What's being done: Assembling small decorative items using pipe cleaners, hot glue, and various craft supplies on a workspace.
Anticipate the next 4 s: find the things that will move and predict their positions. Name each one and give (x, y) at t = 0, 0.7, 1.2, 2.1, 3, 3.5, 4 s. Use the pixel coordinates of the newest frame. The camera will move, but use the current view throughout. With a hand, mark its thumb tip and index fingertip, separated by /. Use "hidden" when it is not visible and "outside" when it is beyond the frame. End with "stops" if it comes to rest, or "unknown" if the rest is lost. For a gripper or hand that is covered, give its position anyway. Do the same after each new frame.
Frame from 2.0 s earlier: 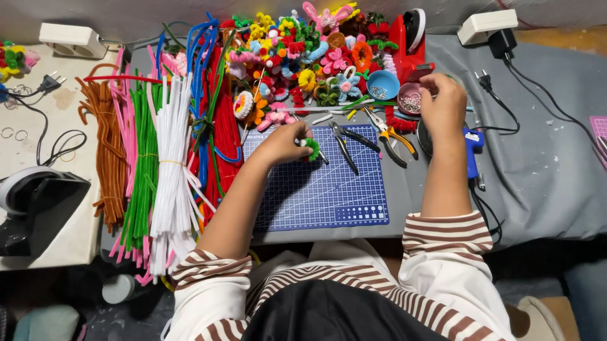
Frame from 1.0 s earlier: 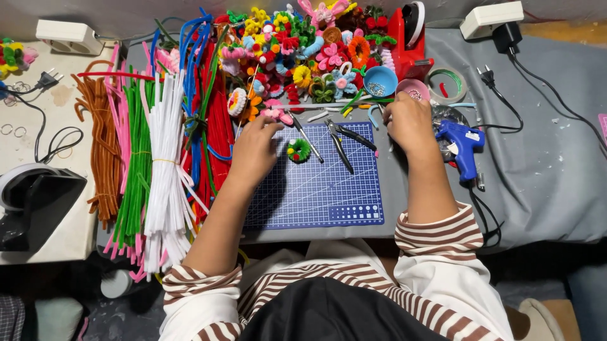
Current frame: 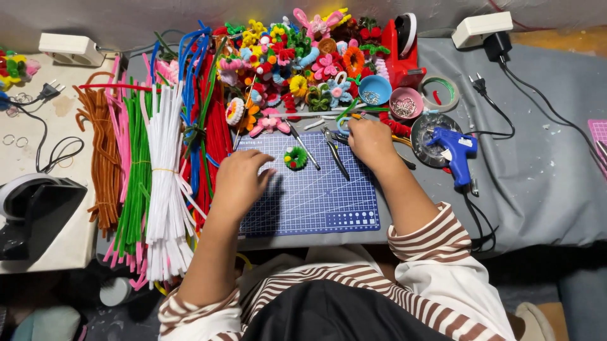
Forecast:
left hand: (272, 171)/(274, 163) (242, 240)/(259, 210) (206, 105)/(210, 75) (272, 113)/(275, 103) stops
right hand: (353, 135)/(354, 133) (377, 112)/(375, 102) (411, 93)/(404, 87) (374, 113)/(373, 117) (366, 107)/(367, 114) (386, 110)/(379, 96) (403, 102)/(401, 87)

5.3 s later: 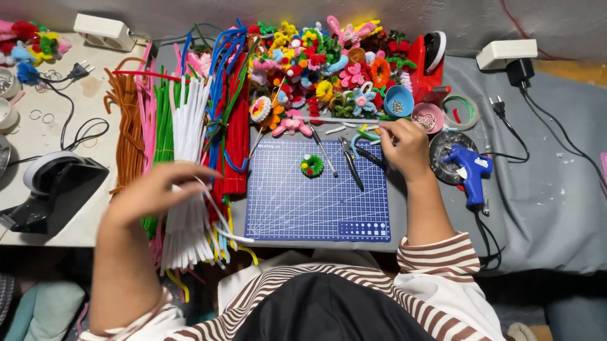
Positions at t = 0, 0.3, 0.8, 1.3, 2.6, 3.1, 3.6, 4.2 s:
long light pink pipe cleaner: hidden hidden (147, 71) (213, 95) (340, 56) (352, 50) (465, 85) (438, 160)
single red pipe cleaner: (147, 74) (147, 74) (147, 74) (213, 73) (240, 119) stops
left hand: (205, 189)/(219, 177) (136, 111)/(143, 104) (164, 92)/(161, 86) (214, 97)/(217, 91) (237, 138)/(239, 108) (373, 122)/(370, 108) (353, 141)/(353, 141) (355, 140)/(355, 144)
right hand: (384, 128)/(380, 127) (378, 132)/(378, 130) (380, 133)/(380, 132) (374, 129)/(371, 129) (398, 78)/(398, 81) (376, 111)/(382, 118) (358, 127)/(355, 124) (359, 139)/(354, 138)

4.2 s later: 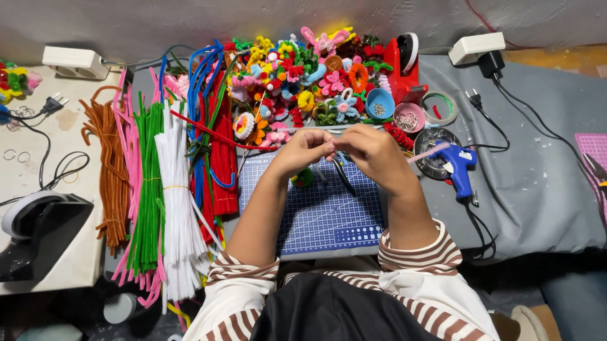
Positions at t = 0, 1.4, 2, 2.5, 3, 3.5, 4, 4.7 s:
long light pink pipe cleaner: (417, 156) (399, 139) (402, 150) (391, 134) (395, 146) (396, 123) (393, 139) (393, 135)
left hand: (337, 145)/(337, 148) (336, 132)/(334, 136) (337, 136)/(336, 139) (323, 130)/(327, 133) (331, 128)/(329, 132) (333, 140)/(334, 140) (332, 130)/(331, 134) (331, 135)/(328, 128)
right hand: (339, 144)/(334, 144) (340, 127)/(338, 130) (338, 131)/(338, 134) (337, 137)/(336, 142) (334, 133)/(335, 137) (333, 136)/(335, 137) (332, 136)/(333, 137) (332, 133)/(331, 134)

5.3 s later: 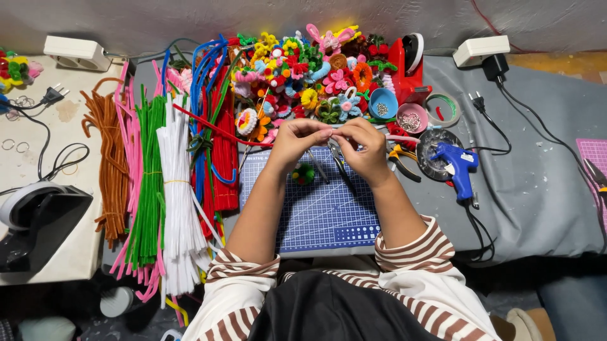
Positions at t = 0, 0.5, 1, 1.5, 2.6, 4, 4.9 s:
long light pink pipe cleaner: (394, 137) (394, 133) (340, 98) (362, 107) (386, 107) (379, 93) (368, 103)
black-handled cutting pliers: (341, 168) (341, 168) (341, 168) (345, 144) (338, 140) (336, 135) (335, 147)
left hand: (332, 131)/(330, 126) (329, 127)/(327, 122) (282, 104)/(281, 103) (309, 111)/(308, 111) (321, 119)/(319, 117) (322, 121)/(319, 119) (323, 122)/(323, 123)
right hand: (333, 131)/(332, 132) (336, 132)/(331, 132) (344, 183)/(359, 152) (343, 157)/(341, 135) (331, 142)/(333, 141) (333, 138)/(333, 144) (338, 134)/(327, 150)

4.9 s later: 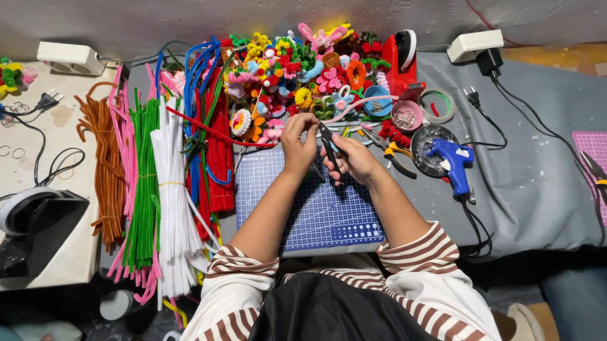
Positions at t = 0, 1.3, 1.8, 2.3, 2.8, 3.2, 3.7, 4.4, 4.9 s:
long light pink pipe cleaner: (362, 101) (363, 103) (365, 113) (356, 107) (327, 53) (249, 79) stops
tiny pink pipe cleaner piece: hidden hidden (285, 111) (288, 109) (293, 111) (301, 114) (305, 115) (305, 116) (312, 115)
black-handled cutting pliers: (329, 147) (331, 144) (334, 161) stops
blue hot glue gun: (453, 160) (453, 160) (453, 160) (453, 160) (453, 160) (453, 160) (443, 151) (453, 146) (452, 141)
left hand: (317, 122)/(317, 123) (311, 117)/(309, 116) (287, 110)/(288, 108) (285, 106)/(286, 100) (294, 113)/(294, 111) (303, 116)/(304, 111) (306, 118)/(308, 116) (302, 113)/(303, 113) (311, 119)/(310, 112)
right hand: (332, 134)/(322, 150) (333, 132)/(323, 146) (338, 139)/(343, 134) (373, 107)/(372, 106) (356, 75)/(360, 73) (301, 82)/(276, 55) (448, 138)/(460, 141) (454, 158)/(480, 143) (448, 155)/(457, 145)

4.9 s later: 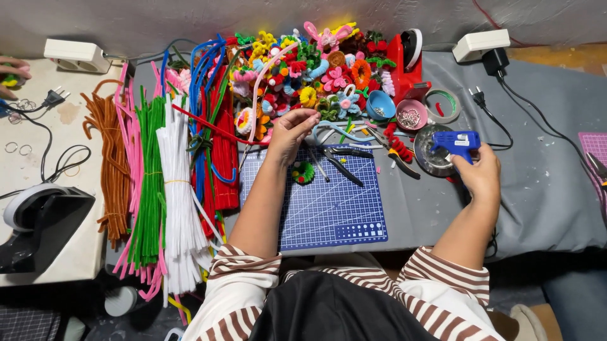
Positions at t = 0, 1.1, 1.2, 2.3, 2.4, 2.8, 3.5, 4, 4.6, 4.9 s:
tiny pink pipe cleaner piece: (317, 116) (331, 128) (331, 128) (332, 131) (332, 131) (333, 131) (332, 131) (335, 133) (318, 130) (317, 130)
blue hot glue gun: (457, 143) (370, 144) (370, 144) (370, 143) (370, 143) (367, 144) (367, 147) (371, 143) (454, 141) (445, 146)
left hand: (316, 119)/(315, 112) (332, 130)/(330, 121) (332, 131)/(330, 121) (334, 132)/(331, 125) (334, 131)/(330, 125) (333, 130)/(330, 125) (335, 131)/(331, 123) (336, 134)/(334, 127) (320, 134)/(318, 125) (317, 133)/(315, 126)
right hand: (453, 157)/(462, 147) (355, 145)/(356, 162) (355, 145)/(356, 163) (354, 146)/(356, 161) (355, 144)/(357, 160) (353, 147)/(356, 162) (352, 148)/(359, 170) (353, 141)/(357, 161) (444, 141)/(474, 143) (437, 147)/(460, 150)

